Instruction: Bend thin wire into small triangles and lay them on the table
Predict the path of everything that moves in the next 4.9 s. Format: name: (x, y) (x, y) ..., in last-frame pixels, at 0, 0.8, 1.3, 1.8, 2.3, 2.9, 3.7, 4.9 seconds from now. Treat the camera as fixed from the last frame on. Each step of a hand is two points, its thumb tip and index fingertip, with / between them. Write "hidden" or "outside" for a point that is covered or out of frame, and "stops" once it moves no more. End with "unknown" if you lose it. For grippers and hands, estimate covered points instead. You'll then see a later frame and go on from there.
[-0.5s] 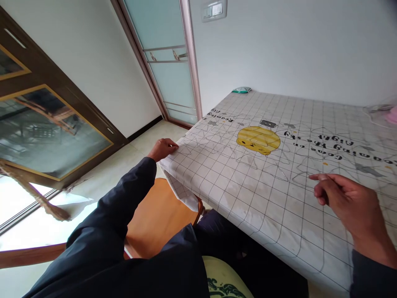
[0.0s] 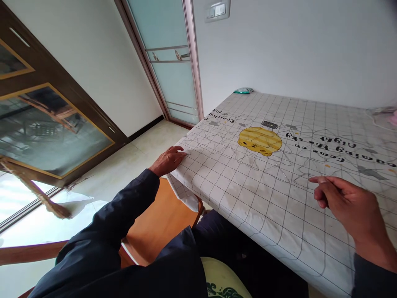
thin wire piece: outside outside outside outside outside outside outside (378, 207)
left hand: (183, 158)/(188, 157) (190, 165)/(190, 153) (236, 174)/(256, 159) (342, 234)/(355, 229) outside outside outside (374, 195)/(371, 191)
right hand: (317, 179)/(310, 181) (313, 179)/(306, 181) (345, 231)/(336, 238) outside outside outside outside outside

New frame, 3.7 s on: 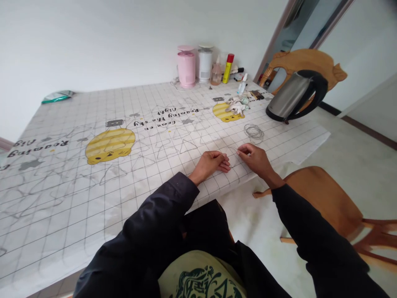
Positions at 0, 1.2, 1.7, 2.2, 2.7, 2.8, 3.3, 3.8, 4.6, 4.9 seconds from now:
thin wire piece: (233, 159) (166, 153) (133, 148) (124, 153) (136, 149) (137, 150) (135, 153) (139, 151) (139, 150) (137, 146)
left hand: (227, 154)/(229, 161) (169, 146)/(174, 142) (145, 142)/(152, 139) (139, 141)/(144, 142) (134, 139)/(148, 145) (133, 138)/(150, 145) (147, 147)/(150, 150) (147, 148)/(153, 145) (150, 150)/(155, 147) (145, 145)/(151, 144)
right hand: (237, 153)/(238, 151) (189, 135)/(188, 134) (155, 132)/(158, 139) (153, 141)/(153, 145) (163, 140)/(159, 142) (163, 141)/(157, 142) (164, 145)/(157, 146) (162, 145)/(160, 146) (164, 143)/(163, 148) (159, 142)/(159, 144)

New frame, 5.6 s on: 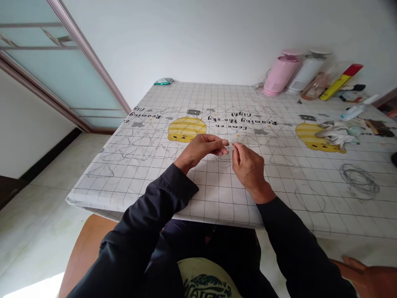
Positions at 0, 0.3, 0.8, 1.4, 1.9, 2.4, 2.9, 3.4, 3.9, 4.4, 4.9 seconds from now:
left hand: (230, 141)/(228, 147) (231, 141)/(227, 147) (227, 140)/(223, 148) (227, 138)/(223, 147) (225, 139)/(222, 145) (215, 124)/(216, 136) (218, 127)/(230, 140) (228, 143)/(223, 151) (227, 148)/(217, 156) (226, 139)/(229, 148) (222, 135)/(224, 146)
right hand: (235, 148)/(230, 147) (233, 148)/(229, 146) (229, 153)/(221, 145) (226, 150)/(224, 144) (224, 153)/(221, 157) (238, 143)/(234, 149) (242, 141)/(238, 147) (236, 145)/(231, 149) (239, 145)/(231, 149) (249, 138)/(241, 140) (238, 145)/(237, 142)

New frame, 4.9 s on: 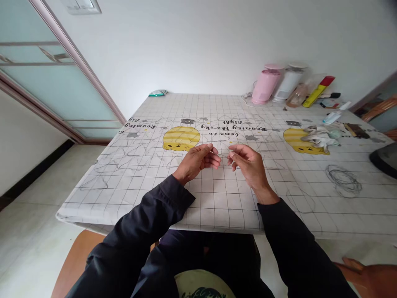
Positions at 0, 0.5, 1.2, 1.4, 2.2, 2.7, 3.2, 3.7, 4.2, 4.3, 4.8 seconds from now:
thin wire piece: (225, 152) (224, 155) (218, 159) (217, 158) (217, 161) (216, 162) (218, 160) (219, 159) (221, 156) stops
left hand: (214, 143)/(216, 154) (213, 144)/(213, 153) (210, 150)/(215, 150) (206, 152)/(212, 152) (213, 162)/(219, 169) (213, 164)/(217, 172) (211, 161)/(215, 165) (212, 158)/(216, 152) (218, 157)/(222, 156) (218, 157)/(222, 157) (217, 153)/(220, 157)
right hand: (230, 152)/(229, 149) (229, 151)/(228, 154) (221, 160)/(219, 162) (224, 158)/(223, 160) (223, 161)/(216, 156) (222, 166)/(214, 165) (228, 159)/(221, 155) (224, 160)/(222, 164) (226, 159)/(222, 161) stops

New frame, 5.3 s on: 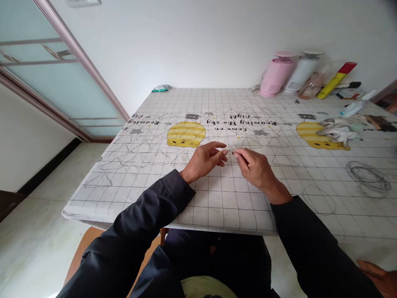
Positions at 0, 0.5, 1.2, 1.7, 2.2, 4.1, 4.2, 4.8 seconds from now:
thin wire piece: (230, 152) (228, 154) (230, 161) (230, 156) (230, 156) (118, 191) (119, 189) (124, 179)
left hand: (227, 150)/(227, 149) (223, 146)/(220, 151) (232, 161)/(230, 165) (227, 151)/(227, 156) (223, 152)/(227, 153) (165, 260)/(170, 247) (165, 258)/(172, 247) (210, 237)/(223, 234)
right hand: (237, 155)/(232, 157) (234, 156)/(231, 160) (236, 159)/(232, 160) (243, 152)/(233, 154) (236, 153)/(235, 157) (120, 180)/(134, 187) unknown

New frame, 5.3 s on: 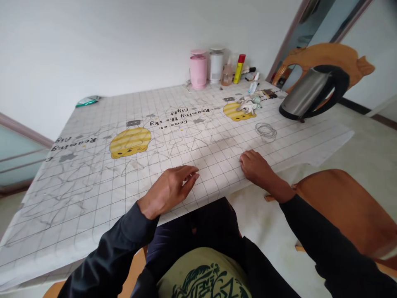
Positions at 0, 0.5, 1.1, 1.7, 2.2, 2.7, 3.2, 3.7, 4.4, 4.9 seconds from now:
thin wire piece: (243, 160) (189, 148) (152, 144) (158, 145) (152, 147) (154, 146) (156, 144) (162, 145) (158, 142) (158, 143)
left hand: (197, 177)/(201, 175) (194, 153)/(197, 150) (160, 143)/(165, 149) (155, 140)/(166, 148) (163, 149)/(164, 152) (149, 135)/(164, 149) (163, 147)/(168, 145) (172, 150)/(178, 151) (166, 146)/(171, 143) (165, 147)/(169, 147)
right hand: (243, 161)/(241, 166) (198, 148)/(201, 150) (168, 142)/(170, 147) (172, 144)/(170, 147) (173, 145)/(165, 145) (172, 142)/(168, 143) (174, 141)/(171, 143) (175, 141)/(176, 146) (167, 138)/(167, 141) (169, 137)/(172, 143)

